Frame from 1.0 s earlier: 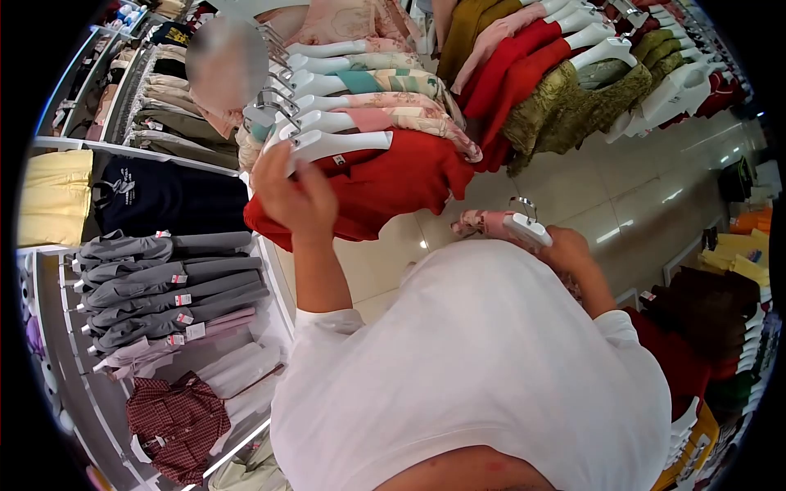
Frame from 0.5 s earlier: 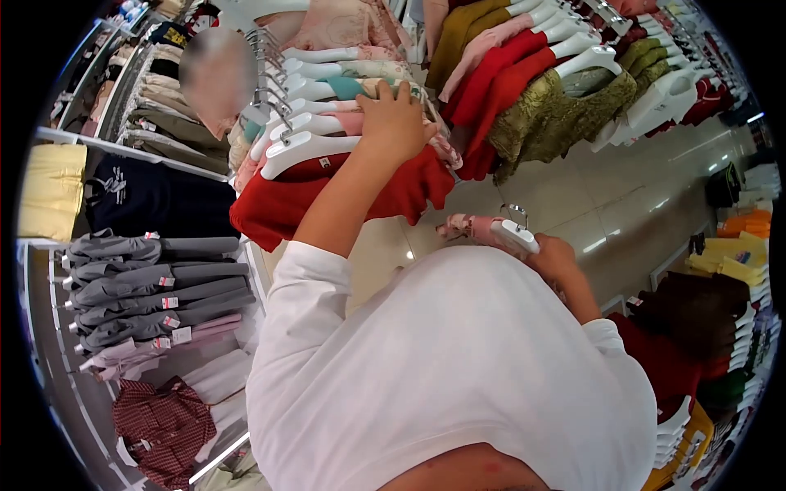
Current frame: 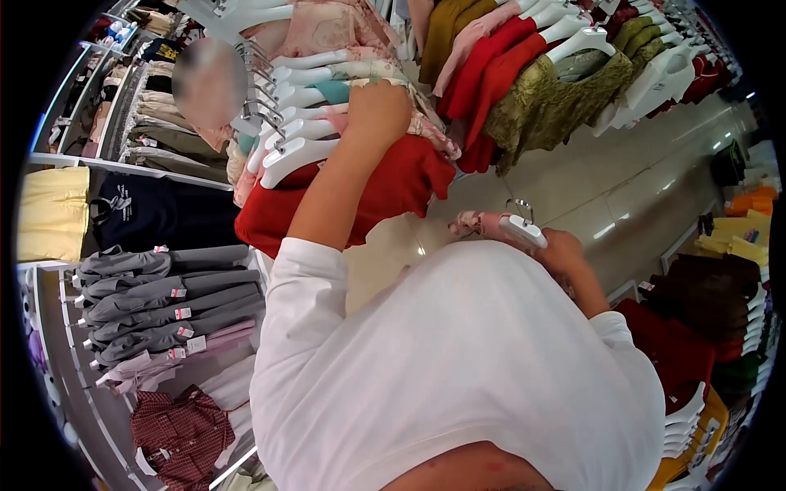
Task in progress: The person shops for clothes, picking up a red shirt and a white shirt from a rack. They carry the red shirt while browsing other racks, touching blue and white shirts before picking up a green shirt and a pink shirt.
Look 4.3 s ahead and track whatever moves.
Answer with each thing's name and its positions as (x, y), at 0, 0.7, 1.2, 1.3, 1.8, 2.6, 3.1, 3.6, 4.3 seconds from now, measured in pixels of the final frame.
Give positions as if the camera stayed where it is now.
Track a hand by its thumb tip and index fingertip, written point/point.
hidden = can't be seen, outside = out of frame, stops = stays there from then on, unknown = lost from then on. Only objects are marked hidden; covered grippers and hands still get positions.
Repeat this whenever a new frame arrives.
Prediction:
bunch of pink floral tops on white hangers: (506, 228) (510, 230) (511, 233) (512, 234) (526, 235) (577, 221) (639, 220) (663, 243) (663, 259)
left hand: (404, 103)/(392, 102) (385, 111)/(383, 105) (398, 99)/(400, 95) (407, 95)/(408, 89) (472, 129)/(469, 106) (564, 212)/(565, 197) (627, 195)/(628, 182) (662, 224)/(661, 210) (670, 247)/(665, 231)
right hand: (536, 253)/(539, 241) (536, 253)/(542, 242) (536, 253)/(542, 247) (538, 259)/(544, 247) (547, 260)/(553, 251) (588, 241)/(592, 234) (667, 237)/(658, 235) (684, 265)/(670, 268) (677, 288)/(667, 292)

